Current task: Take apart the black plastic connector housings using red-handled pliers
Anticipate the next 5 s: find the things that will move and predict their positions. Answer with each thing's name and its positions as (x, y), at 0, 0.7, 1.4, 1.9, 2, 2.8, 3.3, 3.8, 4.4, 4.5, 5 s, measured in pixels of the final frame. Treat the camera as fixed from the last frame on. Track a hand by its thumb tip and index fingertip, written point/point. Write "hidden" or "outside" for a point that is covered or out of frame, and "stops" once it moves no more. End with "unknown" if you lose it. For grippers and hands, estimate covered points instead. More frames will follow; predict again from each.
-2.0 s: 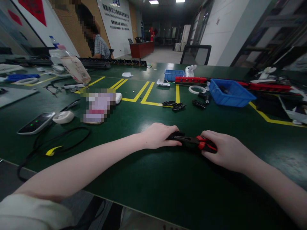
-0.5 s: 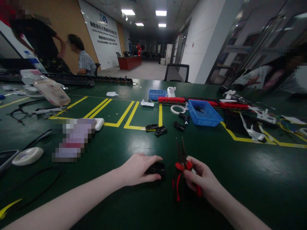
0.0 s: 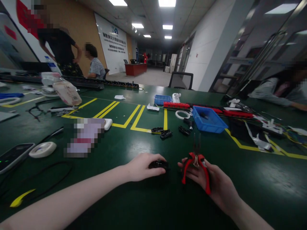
red-handled needle-nose pliers: (197, 160) (187, 166) (184, 177) (183, 177) (183, 178) (184, 172) (183, 175) (182, 178) stops
left hand: (165, 172)/(168, 164) (166, 175)/(163, 165) (165, 177)/(163, 164) (166, 179)/(165, 167) (165, 179)/(165, 167) (164, 169)/(163, 158) (165, 176)/(163, 163) stops
right hand: (204, 159)/(189, 157) (193, 175)/(188, 160) (183, 187)/(183, 174) (183, 188)/(184, 176) (183, 188)/(184, 175) (182, 180)/(183, 174) (182, 186)/(183, 175) (182, 188)/(183, 177) stops

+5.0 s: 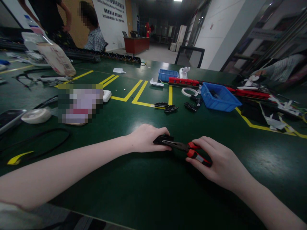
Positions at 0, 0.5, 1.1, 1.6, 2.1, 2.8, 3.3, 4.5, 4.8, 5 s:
black plastic connector housing: (163, 141) (162, 141) (162, 143) (161, 144) (162, 145) (163, 145) (164, 143) (164, 145) stops

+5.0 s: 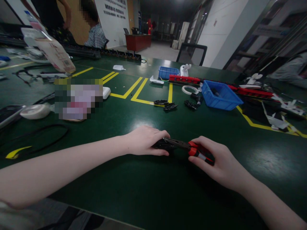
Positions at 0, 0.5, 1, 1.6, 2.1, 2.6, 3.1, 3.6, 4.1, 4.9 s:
left hand: (167, 155)/(167, 140) (167, 151)/(166, 140) (168, 148)/(164, 142) (167, 154)/(165, 139) (167, 152)/(166, 140) (167, 152)/(166, 139) (166, 153)/(166, 140) (166, 153)/(166, 139) (167, 152)/(166, 140) (167, 150)/(166, 138)

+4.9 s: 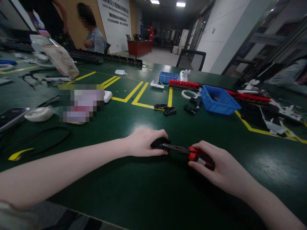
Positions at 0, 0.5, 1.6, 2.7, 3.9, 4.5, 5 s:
left hand: (166, 154)/(166, 142) (166, 155)/(167, 143) (164, 143)/(172, 143) (164, 156)/(164, 144) stops
right hand: (189, 162)/(190, 155) (189, 161)/(189, 153) (186, 158)/(186, 148) (186, 162)/(186, 154) stops

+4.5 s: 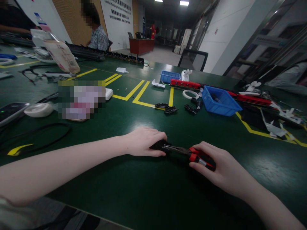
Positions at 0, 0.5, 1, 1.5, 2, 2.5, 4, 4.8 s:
red-handled needle-nose pliers: (190, 153) (188, 154) (187, 153) (186, 153) (185, 155) (183, 153) stops
right hand: (190, 163)/(190, 156) (187, 163)/(187, 156) (187, 162)/(186, 155) (186, 162)/(186, 154) (184, 163)/(184, 154) (182, 164)/(183, 152) unknown

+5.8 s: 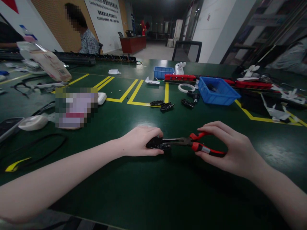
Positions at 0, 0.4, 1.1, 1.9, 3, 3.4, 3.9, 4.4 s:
red-handled needle-nose pliers: (192, 142) (187, 146) (184, 146) (184, 149) stops
right hand: (198, 150)/(197, 133) (193, 154)/(192, 140) (189, 154)/(189, 140) (191, 157)/(191, 144) (189, 160)/(190, 146) (189, 158)/(191, 143) (189, 158)/(191, 143) (187, 159)/(188, 146)

